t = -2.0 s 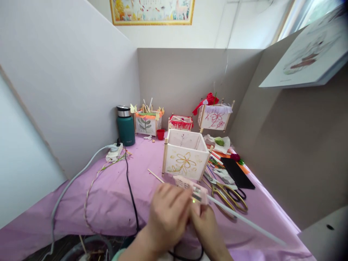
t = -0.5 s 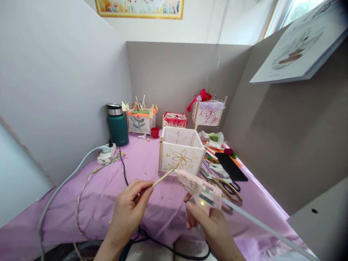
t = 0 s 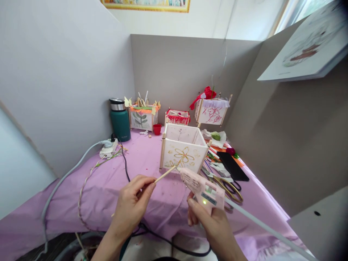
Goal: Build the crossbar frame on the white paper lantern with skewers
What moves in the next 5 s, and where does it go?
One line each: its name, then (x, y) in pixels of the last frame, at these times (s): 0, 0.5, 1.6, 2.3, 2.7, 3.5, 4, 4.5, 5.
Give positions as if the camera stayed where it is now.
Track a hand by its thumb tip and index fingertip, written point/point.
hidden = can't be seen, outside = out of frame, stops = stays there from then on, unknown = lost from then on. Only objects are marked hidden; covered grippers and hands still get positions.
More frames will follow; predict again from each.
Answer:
pink hot glue gun: (203, 188) (204, 188) (203, 187) (204, 188) (202, 187) (201, 188) (189, 200) (185, 203) (185, 201)
wooden skewer: (158, 180) (158, 180) (158, 180) (159, 181) (159, 183) (159, 182) (130, 168) (133, 168) (133, 167)
left hand: (154, 185)/(157, 184) (155, 184)/(158, 184) (154, 185)/(159, 184) (156, 185)/(159, 186) (158, 185)/(161, 184) (157, 186)/(162, 186) (124, 156)/(123, 157) stops
right hand: (190, 198)/(189, 203) (189, 197)/(188, 202) (189, 197)/(191, 211) (189, 197)/(189, 208) (187, 196)/(190, 212) (187, 198)/(190, 216) (177, 214)/(184, 241) (171, 217)/(178, 246) (171, 216)/(178, 244)

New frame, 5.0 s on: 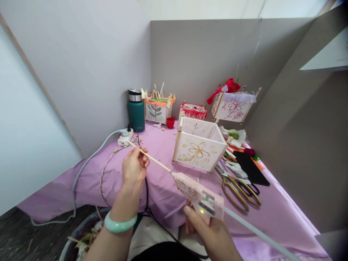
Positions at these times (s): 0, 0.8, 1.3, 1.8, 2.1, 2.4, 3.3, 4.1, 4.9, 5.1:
pink hot glue gun: (200, 194) (201, 193) (203, 191) (204, 189) (203, 189) (203, 189) (150, 156) (153, 153) stops
wooden skewer: (149, 156) (149, 155) (149, 155) (148, 154) (147, 154) (146, 154) hidden (197, 111) (214, 113) (211, 117)
right hand: (186, 206)/(191, 233) (188, 203)/(192, 228) (189, 200)/(194, 224) (191, 198)/(194, 220) (190, 200)/(194, 223) (190, 199)/(193, 222) (153, 162)/(153, 159) (202, 160)/(196, 158) (232, 141)/(233, 134) (231, 141)/(232, 135)

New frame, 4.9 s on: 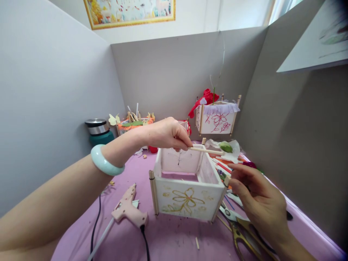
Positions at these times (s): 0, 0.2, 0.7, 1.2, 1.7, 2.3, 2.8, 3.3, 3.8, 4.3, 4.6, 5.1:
white paper lantern with drawings: (187, 184) (187, 184) (187, 184) (184, 182) (182, 183) (181, 182) (181, 181) (182, 181) (184, 182) (186, 183) (182, 187) (178, 182)
wooden skewer: (193, 149) (191, 151) (192, 152) (192, 162) (193, 165) (191, 166) (191, 165) (189, 163) (189, 163) (184, 163) (183, 166) (180, 167)
left hand: (183, 152)/(191, 149) (183, 152)/(192, 154) (183, 151)/(190, 156) (188, 157)/(188, 167) (184, 159)/(183, 168) (184, 161)/(181, 169) (186, 160)/(184, 170) (177, 143)/(182, 143) (164, 143)/(164, 144) (157, 148)/(156, 146) (152, 156)/(150, 153) (145, 160)/(147, 153)
right hand: (230, 180)/(229, 167) (228, 180)/(227, 169) (229, 182)/(225, 176) (221, 190)/(227, 187) (221, 191)/(226, 192) (220, 191)/(225, 192) (220, 189)/(226, 192) (220, 189)/(224, 190) (220, 190)/(223, 190) (223, 186)/(223, 183) (223, 181)/(223, 177) (219, 179)/(215, 172)

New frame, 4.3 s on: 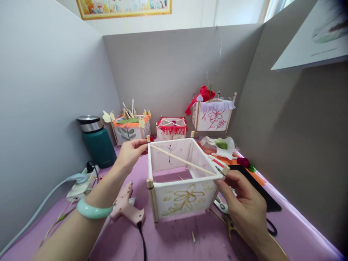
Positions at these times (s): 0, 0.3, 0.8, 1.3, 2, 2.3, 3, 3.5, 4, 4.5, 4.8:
white paper lantern with drawings: (182, 179) (179, 185) (175, 185) (175, 185) (175, 186) (175, 186) (173, 185) (172, 186) (181, 184) (188, 188) (188, 189)
wooden skewer: (181, 159) (180, 163) (176, 163) (175, 164) (174, 165) (174, 164) (175, 163) (175, 163) (176, 162) (189, 166) (188, 168)
left hand: (153, 145)/(152, 143) (148, 153)/(147, 151) (141, 157)/(143, 150) (142, 158)/(143, 151) (138, 153)/(142, 153) (138, 157)/(141, 153) (140, 160)/(141, 155) (141, 160)/(141, 156) (146, 195)/(145, 186) outside/(187, 256) outside/(181, 250)
right hand: (218, 181)/(219, 178) (219, 176)/(218, 173) (215, 174)/(211, 168) (215, 175)/(211, 168) (216, 174)/(213, 169) (217, 175)/(213, 168) (220, 178)/(213, 170) (216, 177)/(210, 169) (199, 146)/(196, 144) (222, 158)/(217, 159) (235, 173)/(224, 176)

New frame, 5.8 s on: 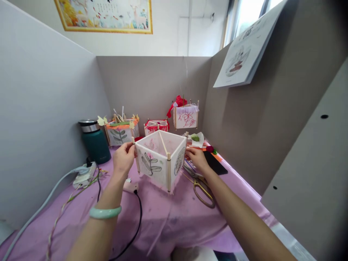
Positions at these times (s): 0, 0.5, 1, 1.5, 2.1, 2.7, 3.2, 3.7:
left hand: (134, 146)/(135, 144) (136, 156)/(136, 154) (138, 167)/(141, 165) (147, 175)/(149, 170) (137, 165)/(139, 164) (135, 154)/(133, 150) (136, 149)/(137, 149) (115, 158)/(113, 155)
right hand: (185, 152)/(181, 152) (182, 155)/(180, 156) (179, 175)/(178, 177) (184, 171)/(183, 173) (176, 172)/(177, 176) (179, 160)/(179, 156) (178, 150)/(176, 151) (185, 160)/(184, 154)

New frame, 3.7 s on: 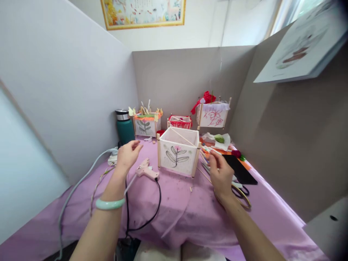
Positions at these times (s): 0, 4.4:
right hand: (209, 158)/(208, 152) (210, 136)/(212, 137)

